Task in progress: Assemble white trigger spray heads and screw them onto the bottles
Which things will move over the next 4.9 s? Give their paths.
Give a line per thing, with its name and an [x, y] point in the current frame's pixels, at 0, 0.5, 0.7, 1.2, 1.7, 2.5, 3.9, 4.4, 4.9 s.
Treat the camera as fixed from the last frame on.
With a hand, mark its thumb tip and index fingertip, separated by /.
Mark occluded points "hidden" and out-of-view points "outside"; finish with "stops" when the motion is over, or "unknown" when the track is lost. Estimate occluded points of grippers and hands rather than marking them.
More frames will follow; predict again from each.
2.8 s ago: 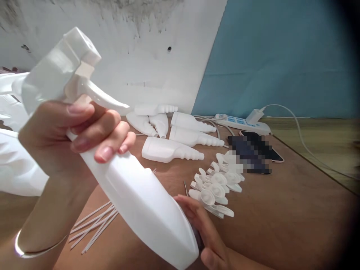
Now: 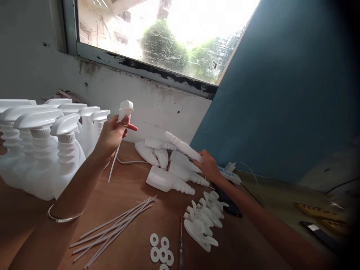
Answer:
white plastic bottle: [186, 148] [183, 150] [186, 148] [189, 154] stops
white trigger spray head: [125, 111] [124, 107] [124, 107] [148, 120] [194, 184] [190, 227] [204, 224] [168, 231] [164, 214]
thin white dip tube: [114, 160] [110, 164] [111, 164] [123, 175] [136, 187] [132, 216] [129, 224] hidden hidden
left hand: [130, 115]/[132, 120] [127, 118]/[130, 120] [127, 117]/[129, 119] [152, 132]/[148, 123] [189, 200]/[186, 194] [167, 237]/[183, 227] [158, 200]/[159, 196] [173, 242]/[175, 230] [162, 215]/[167, 214]
right hand: [195, 160]/[199, 157] [194, 160]/[195, 155] [195, 155]/[198, 152] [194, 152]/[198, 147] [193, 196]/[185, 198] [183, 235]/[174, 223] [198, 229]/[192, 219] [179, 244]/[175, 234] [187, 264]/outside

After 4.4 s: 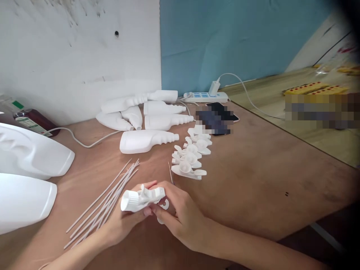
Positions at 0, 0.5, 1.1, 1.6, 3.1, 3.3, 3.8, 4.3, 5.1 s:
white trigger spray head: [143, 198] [146, 177] [144, 174] [146, 177] [147, 176] [147, 176] [147, 177] [148, 178] [148, 180]
clear-handled screwdriver: [171, 175] [172, 191] [169, 206] [155, 208] [162, 188] [168, 179] [176, 171] stops
left hand: [152, 205]/[157, 188] [143, 180]/[149, 175] [141, 179]/[146, 171] [140, 181]/[148, 172] [144, 180]/[146, 174] [142, 180]/[146, 173] [141, 181]/[146, 173] [140, 183]/[149, 174] [137, 185]/[150, 172]
right hand: [157, 206]/[149, 200] [179, 205]/[181, 211] [177, 220]/[178, 216] [158, 225]/[159, 224] [169, 196]/[166, 191] [176, 184]/[171, 182] [184, 170]/[181, 172] [182, 173]/[178, 174] [184, 170]/[182, 173]

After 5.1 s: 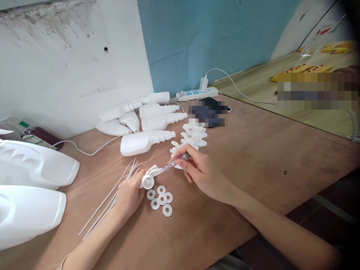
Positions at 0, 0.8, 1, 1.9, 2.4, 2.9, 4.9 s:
white trigger spray head: [150, 178] [150, 178] [150, 178] [150, 178] [150, 179] [151, 179] [168, 141]
clear-handled screwdriver: [172, 164] [171, 165] [171, 165] [169, 172] [173, 166] [171, 170] [185, 198]
white ring gasket: hidden hidden hidden hidden [148, 184] [150, 183] [164, 212]
left hand: [140, 183]/[151, 170] [140, 183]/[150, 171] [140, 183]/[151, 171] [141, 184]/[149, 173] [141, 183]/[150, 173] [142, 183]/[150, 173] [169, 149]/[165, 145]
right hand: [178, 160]/[177, 163] [177, 161]/[176, 165] [178, 160]/[176, 164] [178, 171]/[173, 174] [179, 161]/[177, 162] [177, 164]/[175, 166] [177, 189]/[169, 184]

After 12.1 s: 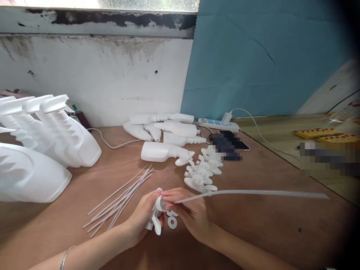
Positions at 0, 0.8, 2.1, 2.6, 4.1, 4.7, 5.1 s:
clear-handled screwdriver: hidden hidden [178, 201] [177, 218] [183, 192] [184, 198] [186, 190]
white trigger spray head: [158, 211] [155, 212] [149, 198] [149, 199] [150, 195] [148, 197] [150, 199]
thin white dip tube: [247, 192] [180, 169] hidden hidden hidden hidden hidden
left hand: [163, 188]/[164, 204] [158, 189]/[162, 204] [152, 180]/[155, 191] [154, 180]/[156, 191] [152, 180]/[151, 192] [152, 182]/[151, 194] [156, 183]/[154, 195]
right hand: [169, 206]/[164, 204] [165, 175]/[165, 182] [182, 206]/[184, 207] [179, 226]/[183, 235] [180, 192]/[185, 192] [180, 199]/[185, 199] [184, 188]/[188, 187]

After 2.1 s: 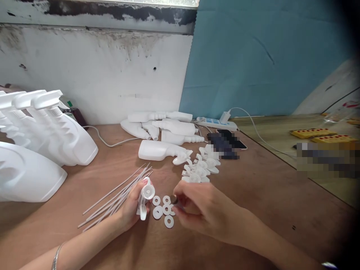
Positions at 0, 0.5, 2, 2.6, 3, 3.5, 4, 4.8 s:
clear-handled screwdriver: [175, 200] [174, 218] [180, 191] [182, 197] [184, 189] [182, 181] [181, 182] [179, 184]
left hand: [150, 178]/[152, 190] [151, 179]/[153, 190] [149, 179]/[149, 191] [150, 181]/[148, 192] [154, 181]/[151, 194] [156, 182]/[152, 194] [154, 182]/[154, 194] [158, 186]/[156, 199]
right hand: [179, 205]/[181, 207] [176, 226]/[179, 236] [177, 191]/[183, 192] [177, 199]/[183, 199] [181, 187]/[186, 186] [182, 175]/[184, 178] [183, 177]/[183, 180] [182, 172]/[182, 178]

